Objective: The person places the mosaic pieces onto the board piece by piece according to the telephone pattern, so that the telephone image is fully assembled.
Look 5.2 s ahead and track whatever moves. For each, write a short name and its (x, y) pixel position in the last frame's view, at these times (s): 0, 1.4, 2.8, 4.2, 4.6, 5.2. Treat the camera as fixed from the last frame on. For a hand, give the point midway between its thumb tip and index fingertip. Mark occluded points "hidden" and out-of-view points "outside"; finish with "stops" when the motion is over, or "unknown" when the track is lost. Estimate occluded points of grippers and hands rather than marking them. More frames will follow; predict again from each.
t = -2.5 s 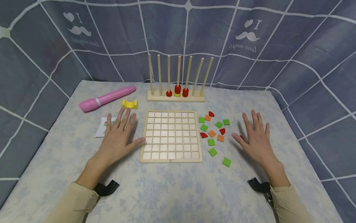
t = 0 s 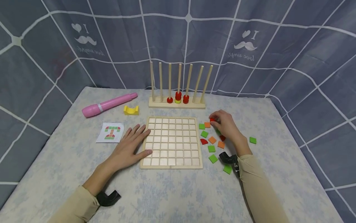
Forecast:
red quarter-circle tile: (212, 120) (178, 125) (185, 127) stops
orange square tile: (207, 125) (207, 125) hidden (179, 131) (173, 131) (172, 132)
right hand: (208, 121) (174, 127) (193, 120) (176, 131) (169, 132) (171, 129)

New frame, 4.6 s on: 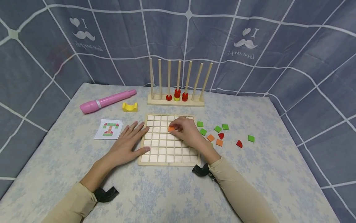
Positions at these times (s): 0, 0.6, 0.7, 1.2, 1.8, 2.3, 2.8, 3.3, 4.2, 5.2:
green square tile: (200, 124) (200, 124) (200, 124) (200, 124) (193, 124) (185, 130) stops
green square tile: (203, 131) (203, 131) (203, 131) (203, 131) (203, 131) (203, 131) (203, 131) (203, 131) (179, 121) (178, 124)
right hand: (168, 130) (170, 127) (175, 124) (196, 123) (190, 125) (181, 131) (190, 127) (200, 132) (175, 122) (191, 120)

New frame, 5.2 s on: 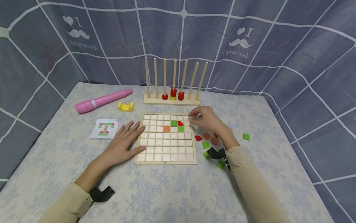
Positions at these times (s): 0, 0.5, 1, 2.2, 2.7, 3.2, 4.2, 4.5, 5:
green square tile: (221, 125) (221, 125) (221, 124) (169, 121) (167, 123) stops
green square tile: (214, 128) (214, 128) (214, 128) (214, 128) (214, 128) (214, 128) (214, 128) (213, 127) (203, 123)
right hand: (187, 119) (214, 121) (218, 125) (164, 122) (163, 123) (178, 120) (211, 124) (211, 128) (199, 124)

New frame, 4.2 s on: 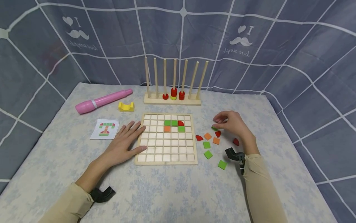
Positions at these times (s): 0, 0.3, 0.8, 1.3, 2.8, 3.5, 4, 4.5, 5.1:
green square tile: (215, 129) (214, 127) (203, 123) (175, 118) (160, 123) stops
right hand: (211, 124) (212, 127) (200, 124) (170, 119) (186, 121) (210, 124) (216, 132) (212, 129) (212, 130)

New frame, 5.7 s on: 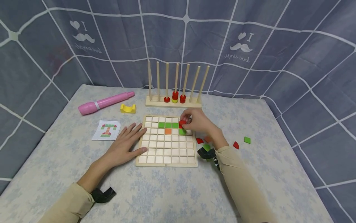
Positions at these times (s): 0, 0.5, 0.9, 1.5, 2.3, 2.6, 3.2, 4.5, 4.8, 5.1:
red quarter-circle tile: (183, 123) (155, 123) stops
orange square tile: (207, 139) (207, 139) (207, 139) (207, 139) (207, 139) (207, 139) (208, 139) (170, 137) stops
right hand: (180, 124) (153, 124) (151, 126) (156, 126) (196, 127) (204, 132) (206, 139) (168, 138) (165, 139) (169, 138)

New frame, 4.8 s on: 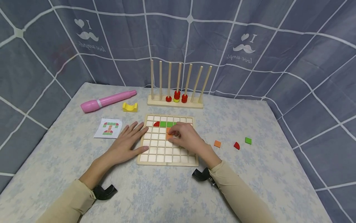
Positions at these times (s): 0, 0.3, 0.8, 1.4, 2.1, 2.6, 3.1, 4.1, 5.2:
orange square tile: (217, 144) (217, 144) (217, 144) (218, 144) (212, 140) (185, 141) (172, 144) (168, 144) (169, 143)
right hand: (167, 138) (171, 138) (198, 135) (216, 139) (209, 142) (181, 142) (169, 145) (166, 146) (195, 138)

